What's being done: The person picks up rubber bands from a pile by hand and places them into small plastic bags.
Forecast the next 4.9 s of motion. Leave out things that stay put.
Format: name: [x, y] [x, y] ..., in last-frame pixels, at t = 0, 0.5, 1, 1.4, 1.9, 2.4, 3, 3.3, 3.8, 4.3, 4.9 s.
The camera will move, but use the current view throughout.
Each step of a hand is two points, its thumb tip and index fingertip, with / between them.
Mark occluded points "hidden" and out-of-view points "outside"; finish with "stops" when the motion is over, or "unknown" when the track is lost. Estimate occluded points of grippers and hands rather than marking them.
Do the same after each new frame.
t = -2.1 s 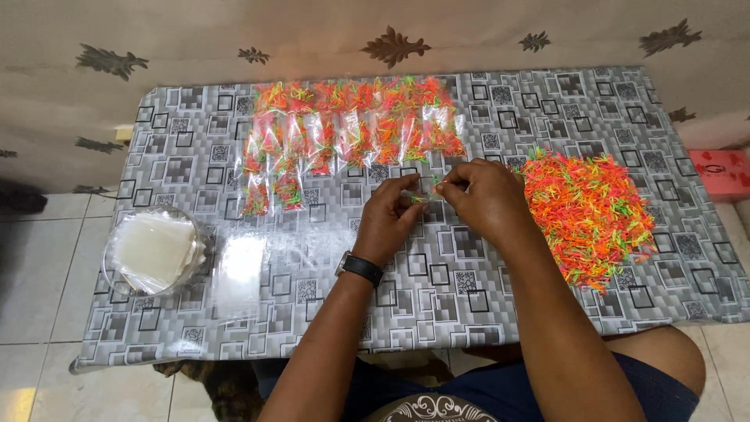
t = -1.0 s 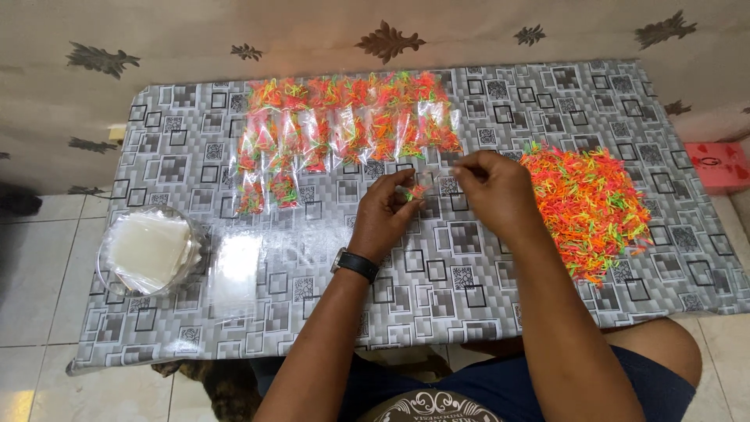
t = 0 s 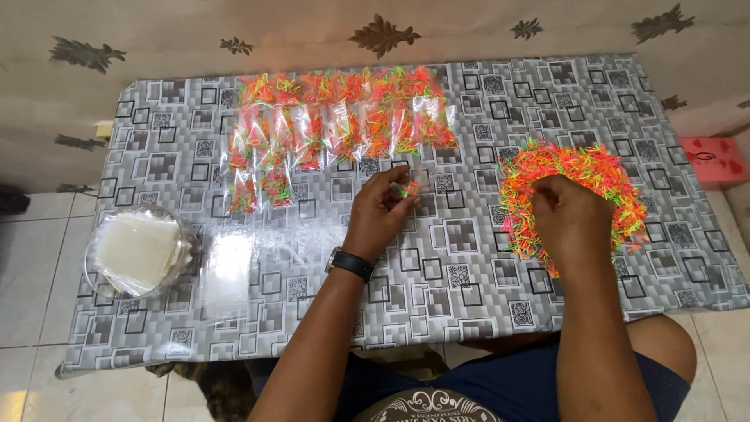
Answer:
small clear plastic bag: [410, 188] [410, 188] [413, 188] [414, 190] [413, 189] [413, 189] [404, 179] [404, 179] [404, 181] [397, 177] [408, 187]
pinch of colorful rubber bands: hidden [432, 154] [437, 176] [428, 172] hidden hidden hidden hidden hidden hidden hidden
left hand: [418, 201]/[407, 168] [419, 201]/[407, 168] [417, 201]/[407, 168] [421, 204]/[412, 170] [424, 205]/[408, 167] [421, 206]/[409, 165] [412, 193]/[394, 158] [413, 192]/[393, 158] [411, 192]/[393, 159] [410, 187]/[386, 156] [414, 198]/[398, 164]
right hand: [538, 203]/[535, 193] [434, 168]/[434, 160] [446, 181]/[440, 174] [438, 178]/[430, 167] [439, 175]/[429, 158] [433, 172]/[425, 159] [431, 193]/[426, 184] [430, 202]/[421, 182] [423, 194]/[420, 175] [424, 191]/[423, 176] [436, 199]/[447, 186]

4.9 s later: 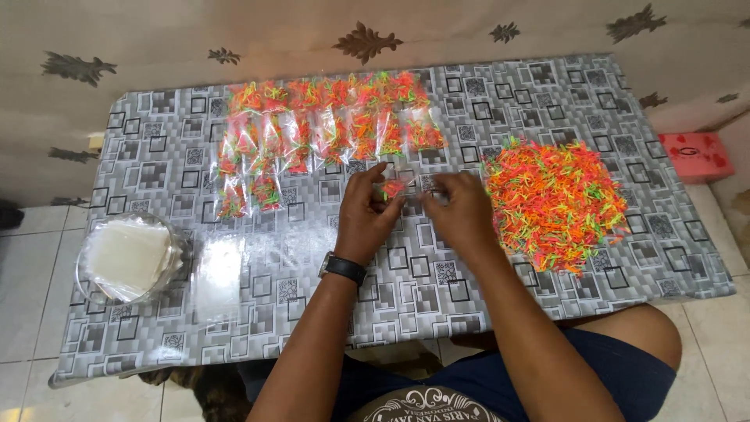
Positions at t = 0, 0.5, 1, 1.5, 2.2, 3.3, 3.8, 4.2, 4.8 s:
right hand: [424, 198]/[434, 185] [413, 198]/[420, 190] [444, 170]/[442, 173] [429, 172]/[420, 172] [417, 194]/[417, 171] [425, 161]/[427, 162] [417, 168]/[414, 170] [423, 165]/[421, 168] [424, 160]/[418, 172]

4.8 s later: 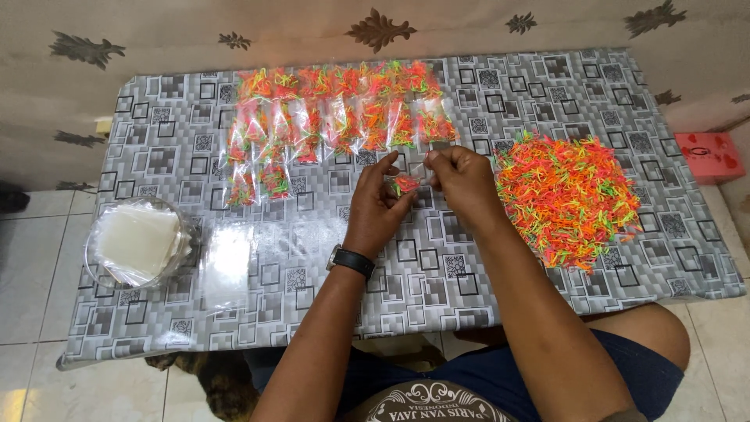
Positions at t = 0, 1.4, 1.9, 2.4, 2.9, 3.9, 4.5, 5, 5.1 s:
pinch of colorful rubber bands: hidden hidden [528, 190] [497, 169] [427, 157] hidden hidden hidden hidden
pinch of colorful rubber bands: hidden hidden hidden hidden hidden hidden hidden [486, 176] [470, 171]
left hand: [414, 194]/[395, 152] [407, 192]/[380, 154] [407, 192]/[382, 155] [416, 196]/[396, 154] [415, 197]/[393, 154] [412, 199]/[395, 164] [410, 195]/[402, 178] [421, 210]/[414, 187] [419, 211]/[414, 192]
right hand: [435, 156]/[428, 168] [557, 193]/[555, 181] [535, 199]/[538, 191] [497, 174]/[502, 166] [433, 162]/[429, 154] [427, 183]/[418, 154] [508, 199]/[507, 186] [492, 184]/[495, 175] [478, 178]/[479, 169]

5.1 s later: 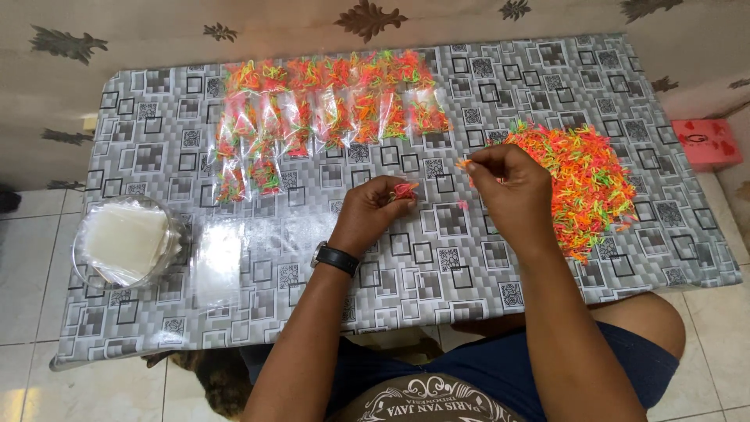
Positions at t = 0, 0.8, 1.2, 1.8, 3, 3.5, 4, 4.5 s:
small clear plastic bag: [404, 190] [403, 193] [405, 191] [394, 181] [296, 171] [295, 161] stops
pinch of colorful rubber bands: [463, 164] [422, 166] [406, 177] hidden hidden hidden hidden hidden
left hand: [412, 205]/[407, 185] [411, 210]/[409, 181] [411, 212]/[408, 180] [404, 198]/[397, 172] [297, 162]/[289, 161] [346, 201]/[329, 177] [346, 204]/[319, 173] [343, 196]/[299, 171]
right hand: [471, 171]/[472, 162] [430, 170]/[427, 162] [417, 176]/[409, 174] [413, 222]/[411, 196] [435, 209]/[438, 190] [434, 209]/[443, 190] [448, 203]/[474, 182] [443, 204]/[459, 186]

